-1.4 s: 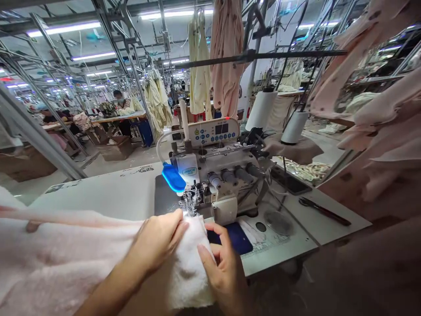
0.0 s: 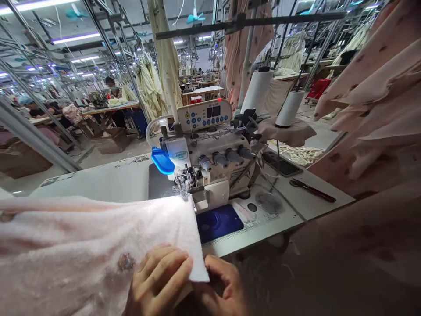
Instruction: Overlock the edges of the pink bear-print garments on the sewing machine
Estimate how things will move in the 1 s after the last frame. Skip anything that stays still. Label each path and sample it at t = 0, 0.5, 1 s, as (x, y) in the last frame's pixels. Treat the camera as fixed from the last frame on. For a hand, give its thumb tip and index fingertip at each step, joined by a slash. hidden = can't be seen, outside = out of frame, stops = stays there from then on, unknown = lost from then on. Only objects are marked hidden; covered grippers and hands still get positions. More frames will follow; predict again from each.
left hand: (178, 282)/(189, 267) (182, 286)/(194, 277) (186, 256)/(195, 237)
right hand: (193, 277)/(205, 291) (210, 270)/(208, 277) (215, 248)/(208, 255)

